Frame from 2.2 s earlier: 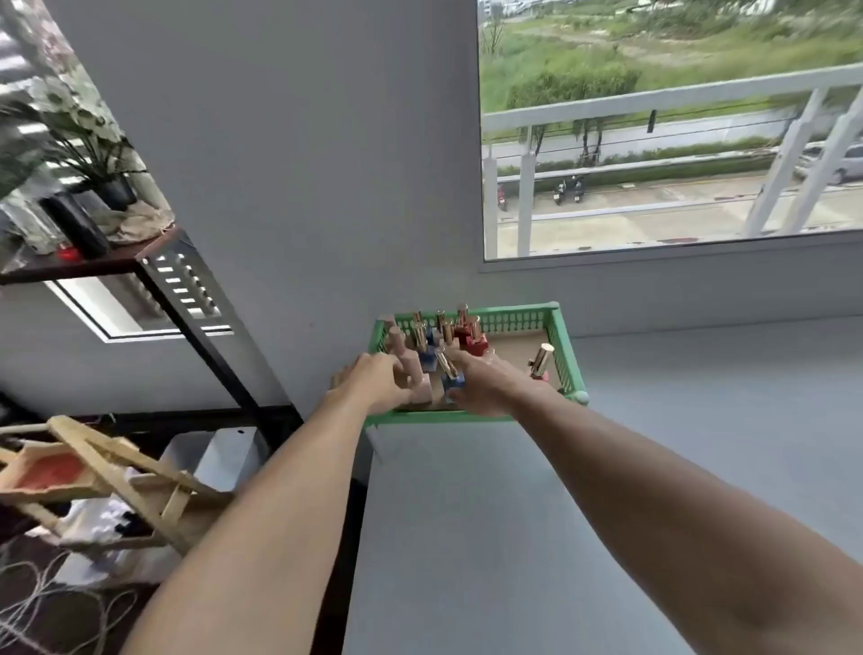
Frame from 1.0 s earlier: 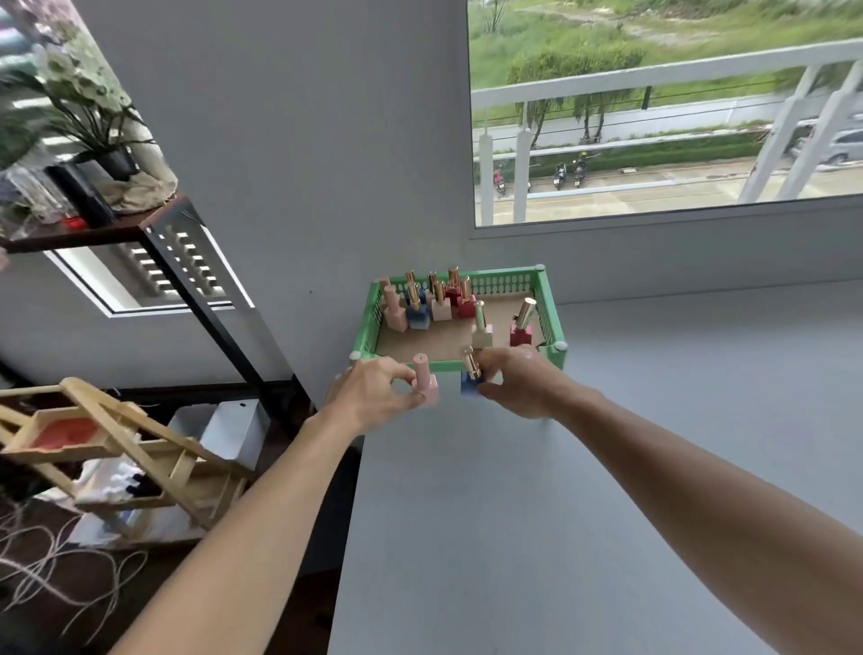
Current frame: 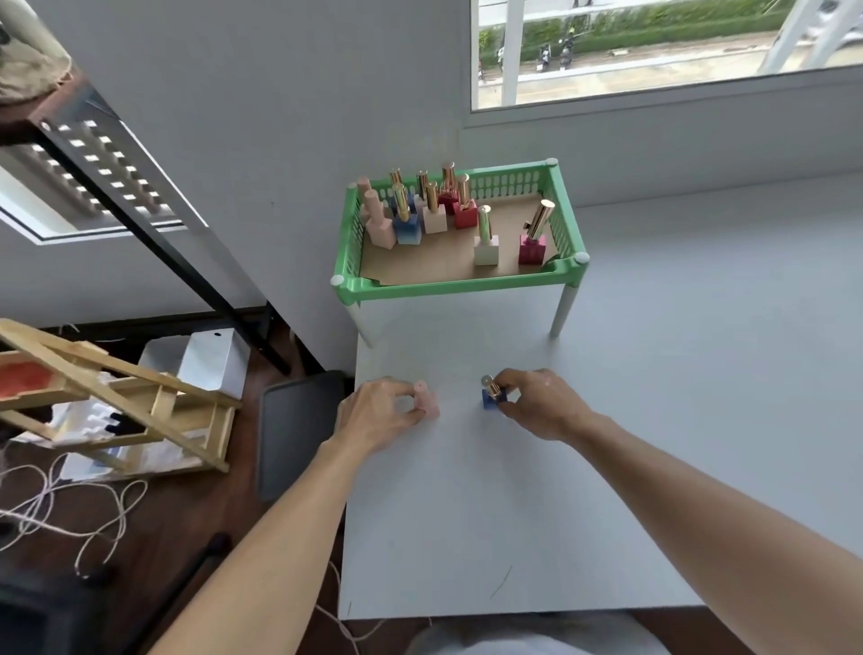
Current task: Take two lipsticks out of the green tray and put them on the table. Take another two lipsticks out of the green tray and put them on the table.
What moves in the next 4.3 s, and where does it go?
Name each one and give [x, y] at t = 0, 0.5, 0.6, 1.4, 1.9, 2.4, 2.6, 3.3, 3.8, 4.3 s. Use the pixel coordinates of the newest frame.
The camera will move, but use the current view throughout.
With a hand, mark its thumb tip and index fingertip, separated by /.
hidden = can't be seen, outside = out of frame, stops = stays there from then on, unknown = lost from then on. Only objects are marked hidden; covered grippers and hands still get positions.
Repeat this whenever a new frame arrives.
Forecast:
white lipstick bottle with gold cap: [485, 244] [485, 244] [485, 244] [485, 244] [487, 243] [550, 237] [591, 263] [609, 387] [596, 386] [599, 386]
red lipstick bottle with gold cap: [534, 242] [534, 242] [534, 242] [534, 242] [533, 238] [629, 234] [669, 265] [668, 372] [669, 381] [667, 380]
left hand: [430, 400]/[421, 402] [405, 407]/[402, 368] [400, 392]/[397, 352] [493, 255]/[473, 219] [495, 253]/[493, 240] [560, 254]/[551, 241] [601, 283]/[598, 267] [612, 398]/[615, 392] [607, 393]/[600, 385] [610, 389]/[597, 386]
right hand: [500, 399]/[491, 400] [520, 401]/[511, 365] [527, 390]/[517, 352] [545, 247]/[546, 206] [531, 248]/[530, 233] [621, 248]/[611, 227] [662, 278]/[653, 262] [665, 382]/[653, 365] [668, 389]/[654, 375] [667, 392]/[658, 367]

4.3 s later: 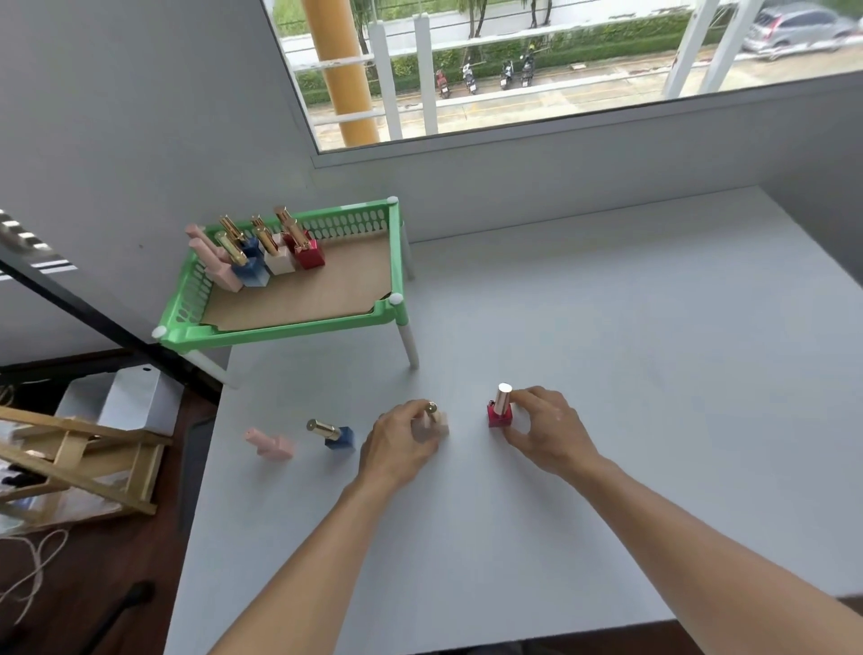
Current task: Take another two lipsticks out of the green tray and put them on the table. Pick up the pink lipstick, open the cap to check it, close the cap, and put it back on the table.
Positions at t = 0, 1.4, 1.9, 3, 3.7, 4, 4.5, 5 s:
pink lipstick bottle with pink cap: [270, 444] [270, 444] [270, 444] [239, 451] [208, 461] [210, 459] [199, 459] [195, 460]
white lipstick bottle with gold cap: [436, 420] [398, 429] stops
left hand: [445, 423]/[436, 420] [348, 526]/[342, 471] [280, 531]/[268, 481] [224, 484]/[232, 459] [187, 475]/[213, 454] [181, 477]/[220, 450] [167, 473]/[198, 453] [159, 475]/[194, 455]
right hand: [505, 421]/[502, 395] [389, 488]/[406, 457] [308, 486]/[323, 455] [241, 455]/[234, 469] [196, 452]/[207, 446] [226, 419]/[217, 427] [210, 420]/[222, 430] [203, 428]/[222, 436]

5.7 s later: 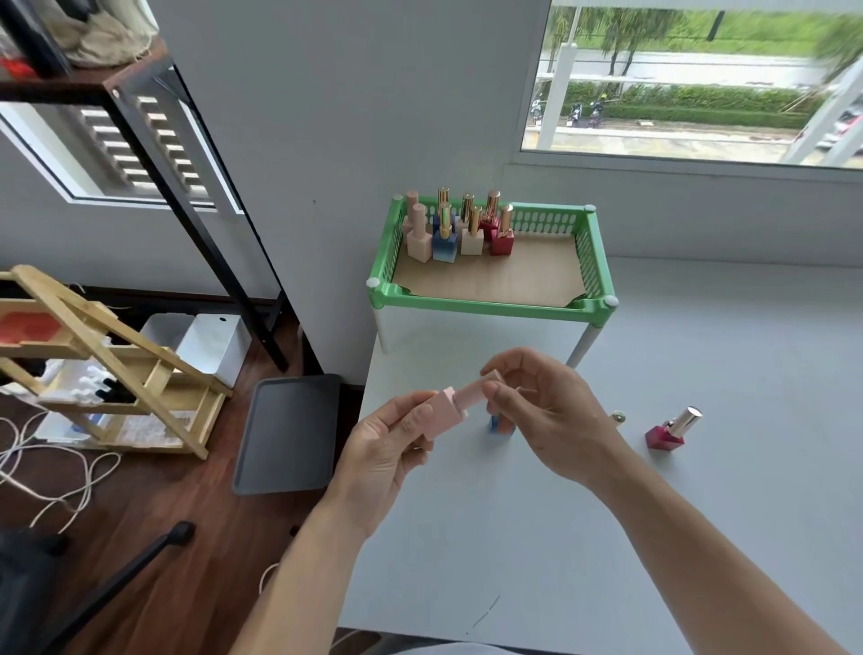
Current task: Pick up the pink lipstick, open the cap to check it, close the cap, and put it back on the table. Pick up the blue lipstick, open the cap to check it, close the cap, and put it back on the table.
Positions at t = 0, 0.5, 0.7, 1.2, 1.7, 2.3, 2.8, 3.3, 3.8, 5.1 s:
pink lipstick bottle with pink cap: [450, 406] [451, 404] [454, 403] [454, 412] [435, 414] stops
blue lipstick bottle with gold cap: [495, 421] [495, 421] [495, 421] [495, 421] [495, 421] [495, 421] [495, 421] [495, 421] [510, 424] [538, 404]
left hand: [433, 413]/[446, 401] [431, 410]/[446, 400] [433, 412]/[443, 399] [437, 424]/[435, 404] [428, 463]/[404, 420] [428, 469]/[404, 423] [453, 492]/[430, 442] [469, 488]/[448, 441] [475, 483]/[451, 435] [513, 414]/[519, 405]
right hand: [483, 380]/[486, 385] [484, 372]/[488, 384] [483, 381]/[483, 381] [459, 421]/[457, 424] [440, 410]/[438, 410] [437, 416]/[434, 401] [497, 454]/[500, 455] [511, 432]/[506, 412] [519, 439]/[514, 428] [591, 374]/[573, 356]

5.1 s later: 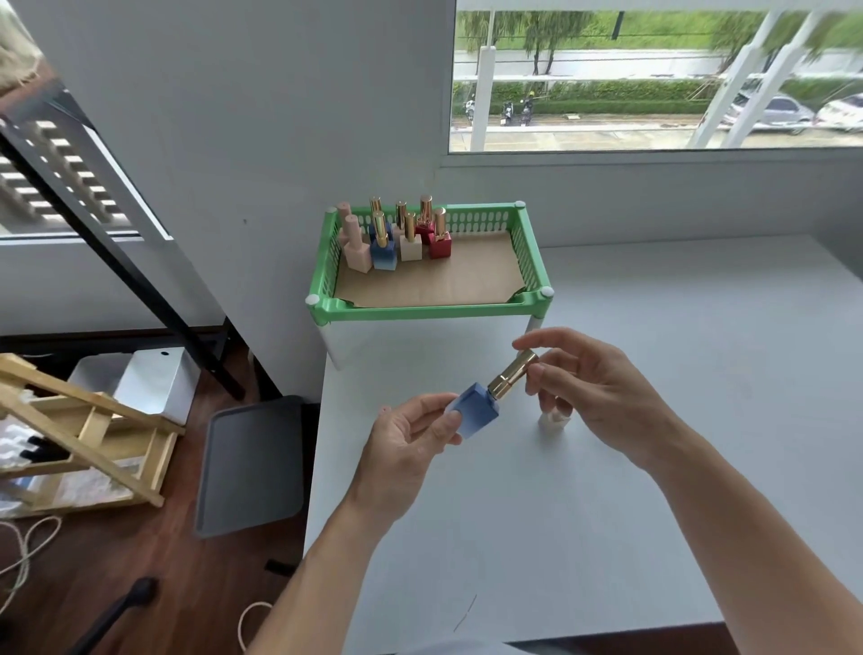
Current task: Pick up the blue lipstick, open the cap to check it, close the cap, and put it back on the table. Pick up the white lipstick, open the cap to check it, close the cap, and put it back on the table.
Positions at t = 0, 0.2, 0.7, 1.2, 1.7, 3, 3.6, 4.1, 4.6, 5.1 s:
blue lipstick bottle with gold cap: [483, 401] [476, 398] [479, 399] [477, 401] [476, 396] [501, 404] [480, 414] [468, 415] stops
left hand: [461, 415]/[467, 404] [448, 409]/[459, 399] [453, 406]/[463, 398] [456, 405]/[462, 400] [461, 402]/[463, 395] [483, 417]/[485, 403] [470, 479]/[443, 437] [471, 492]/[446, 446] [499, 502]/[473, 450] [534, 498]/[509, 446]
right hand: [530, 365]/[511, 350] [531, 367]/[516, 362] [527, 352]/[517, 358] [526, 355]/[532, 380] [522, 363]/[515, 363] [501, 416]/[497, 413] [483, 422]/[482, 420] [474, 422]/[467, 415] [504, 445]/[503, 418] [562, 441]/[572, 411]

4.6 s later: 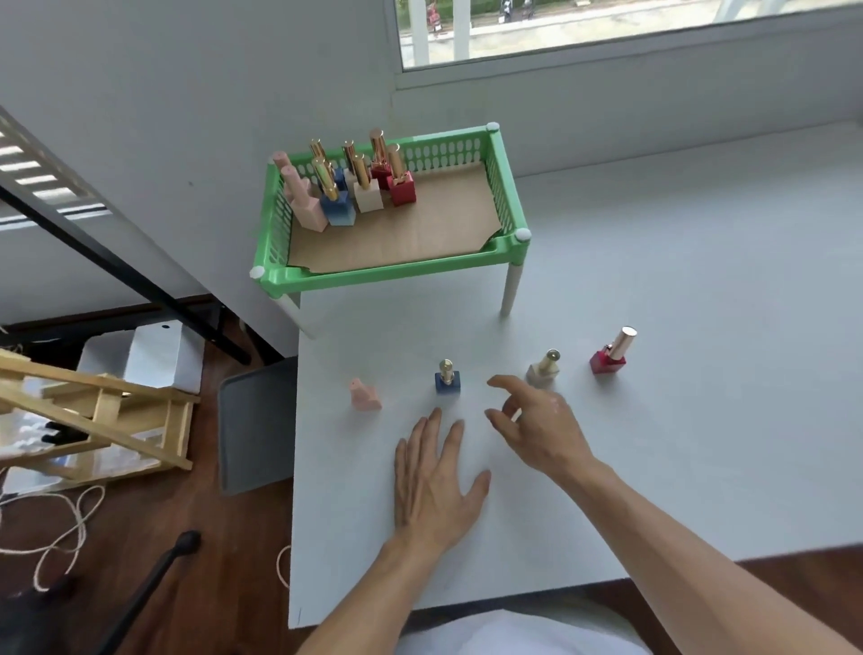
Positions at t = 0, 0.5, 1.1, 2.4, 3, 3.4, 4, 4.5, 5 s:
white lipstick bottle with gold cap: [542, 371] [542, 371] [545, 376] [528, 338] [535, 330] [541, 329] [551, 337] [548, 333] [559, 337]
left hand: [485, 465]/[457, 413] [522, 458]/[495, 406] [524, 455]/[497, 405] [503, 353]/[509, 330] [517, 329]/[520, 320] [514, 337]/[525, 319] [526, 344]/[535, 327] [525, 340]/[534, 321] [534, 348]/[537, 327]
right hand: [487, 407]/[486, 378] [550, 397]/[562, 364] [555, 373]/[551, 371] [597, 297]/[577, 274] [597, 268]/[602, 301] [606, 268]/[606, 297] [615, 283]/[611, 305] [604, 286]/[607, 302] [607, 286]/[607, 296]

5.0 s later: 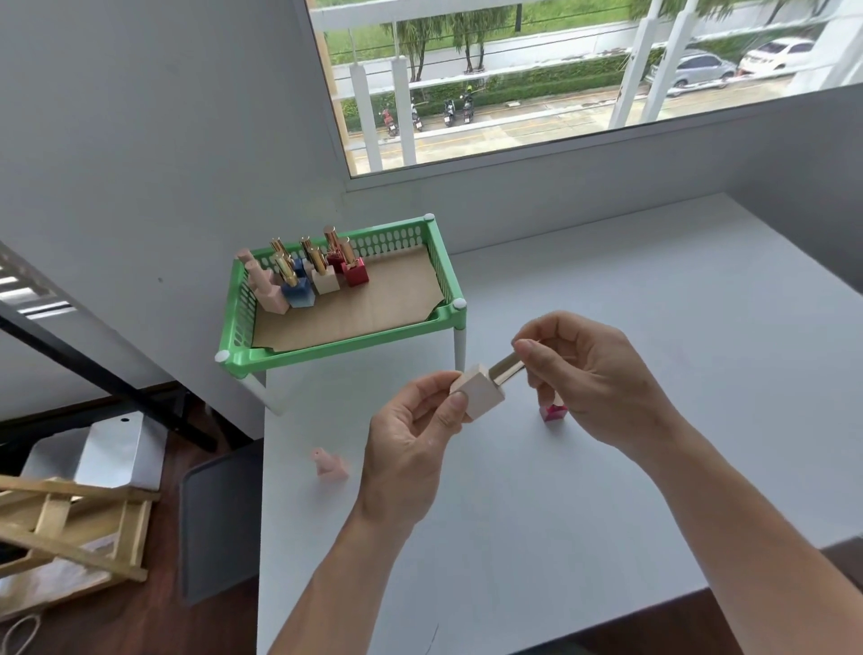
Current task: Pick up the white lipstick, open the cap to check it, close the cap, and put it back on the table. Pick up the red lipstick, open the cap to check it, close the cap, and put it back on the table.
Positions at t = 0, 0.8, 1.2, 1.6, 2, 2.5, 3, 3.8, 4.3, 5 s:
white lipstick bottle with gold cap: [485, 388] [503, 410] [499, 418] [498, 420] stops
red lipstick bottle with gold cap: [553, 409] [553, 409] [553, 409] [553, 409] [553, 409] [553, 409] [557, 405] [541, 338] stops
left hand: [463, 399]/[467, 381] [499, 459]/[466, 423] [503, 487]/[470, 443] [503, 487]/[471, 445] [524, 498]/[493, 452] [548, 493]/[518, 450] [549, 491]/[516, 450] [535, 355]/[525, 338] [528, 347]/[530, 334] [534, 345]/[529, 334]
right hand: [514, 342]/[516, 350] [510, 411]/[508, 414] [508, 413]/[503, 412] [505, 414]/[501, 409] [540, 445]/[536, 418] [574, 423]/[564, 391] [572, 412]/[562, 405] [549, 358]/[541, 344] [603, 293]/[586, 285] [599, 291]/[584, 286]

